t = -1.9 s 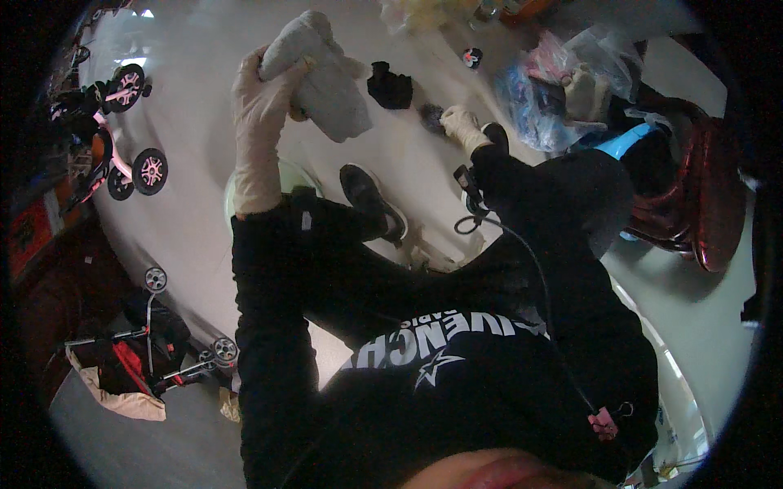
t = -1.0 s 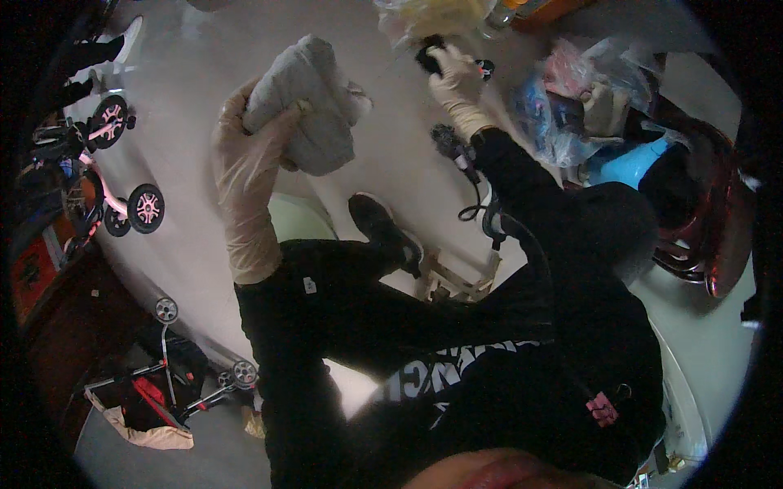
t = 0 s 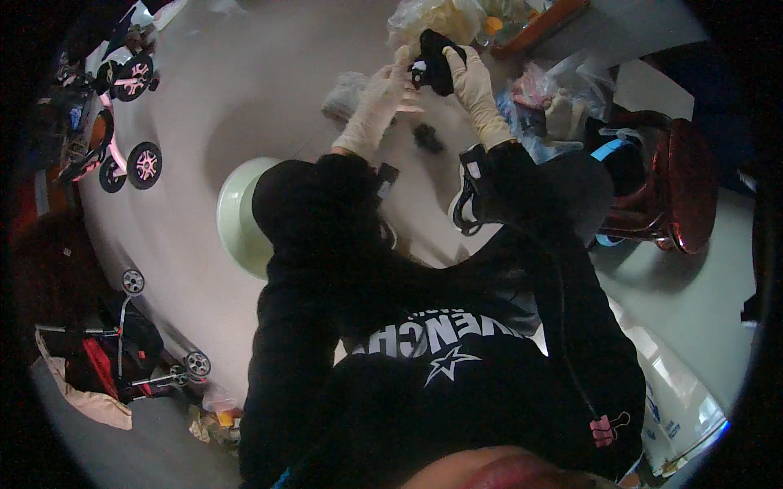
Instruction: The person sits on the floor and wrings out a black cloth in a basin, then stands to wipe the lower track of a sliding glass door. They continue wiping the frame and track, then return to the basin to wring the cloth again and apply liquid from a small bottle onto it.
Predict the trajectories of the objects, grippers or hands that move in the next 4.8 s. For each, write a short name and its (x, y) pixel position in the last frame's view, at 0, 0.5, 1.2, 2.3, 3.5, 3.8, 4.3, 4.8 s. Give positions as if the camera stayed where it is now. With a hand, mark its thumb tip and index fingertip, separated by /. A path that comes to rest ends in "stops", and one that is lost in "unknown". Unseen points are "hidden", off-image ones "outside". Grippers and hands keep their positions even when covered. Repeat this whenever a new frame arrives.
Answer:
black cloth: (437, 61) (455, 95) (418, 118) (418, 133) (436, 111) (412, 100) (427, 129) (449, 102)
small penguin toy: (417, 73) (412, 67) (407, 64) (448, 66) (388, 90) (378, 73) (372, 82) (373, 83)
left hand: (400, 58)/(411, 74) (394, 70)/(399, 62) (415, 73)/(392, 47) (360, 59)/(380, 58) (354, 80)/(397, 59) (383, 67)/(398, 57) (393, 93)/(381, 48) (379, 78)/(383, 53)
right hand: (448, 51)/(458, 49) (478, 60)/(457, 47) (435, 89)/(436, 76) (439, 94)/(436, 74) (470, 79)/(452, 75) (397, 108)/(417, 78) (413, 127)/(433, 125) (437, 106)/(462, 87)

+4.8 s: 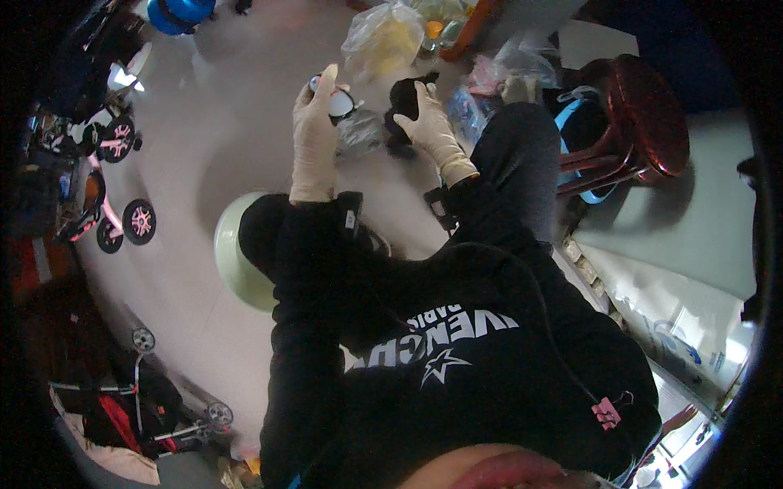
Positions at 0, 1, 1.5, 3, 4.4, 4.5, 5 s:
small penguin toy: (334, 99) (658, 83) (676, 122) (675, 125) (677, 120) stops
left hand: (337, 91)/(336, 69) (360, 69)/(376, 64) (375, 81)/(386, 80) (349, 91)/(353, 84) (362, 97)/(372, 92) (361, 95)/(375, 88) (208, 182)/(217, 148)
right hand: (397, 110)/(416, 88) (653, 76)/(667, 71) (665, 117)/(679, 129) (688, 136)/(708, 152) (675, 124)/(695, 134) (678, 131)/(700, 139) (540, 153)/(539, 138)

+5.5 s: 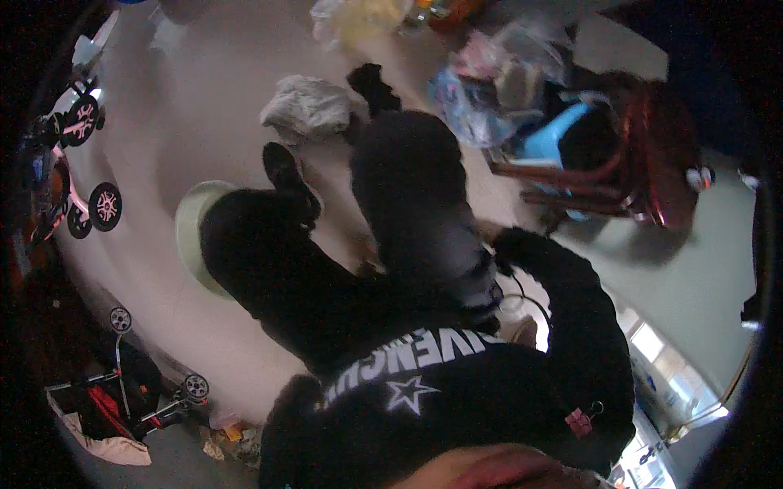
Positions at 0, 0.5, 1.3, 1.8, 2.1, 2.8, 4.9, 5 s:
left hand: (286, 272)/(283, 264) (320, 225)/(317, 226) (75, 134)/(84, 107) (262, 6)/outside (274, 12)/outside (283, 18)/outside (260, 32)/(280, 14) (258, 34)/(280, 15)
right hand: (431, 174)/(435, 172) (437, 185)/(441, 187) (381, 92)/(383, 84) (435, 36)/(412, 42) (375, 46)/(377, 54) (342, 27)/(349, 32) (373, 18)/(385, 5) (370, 19)/(381, 7)

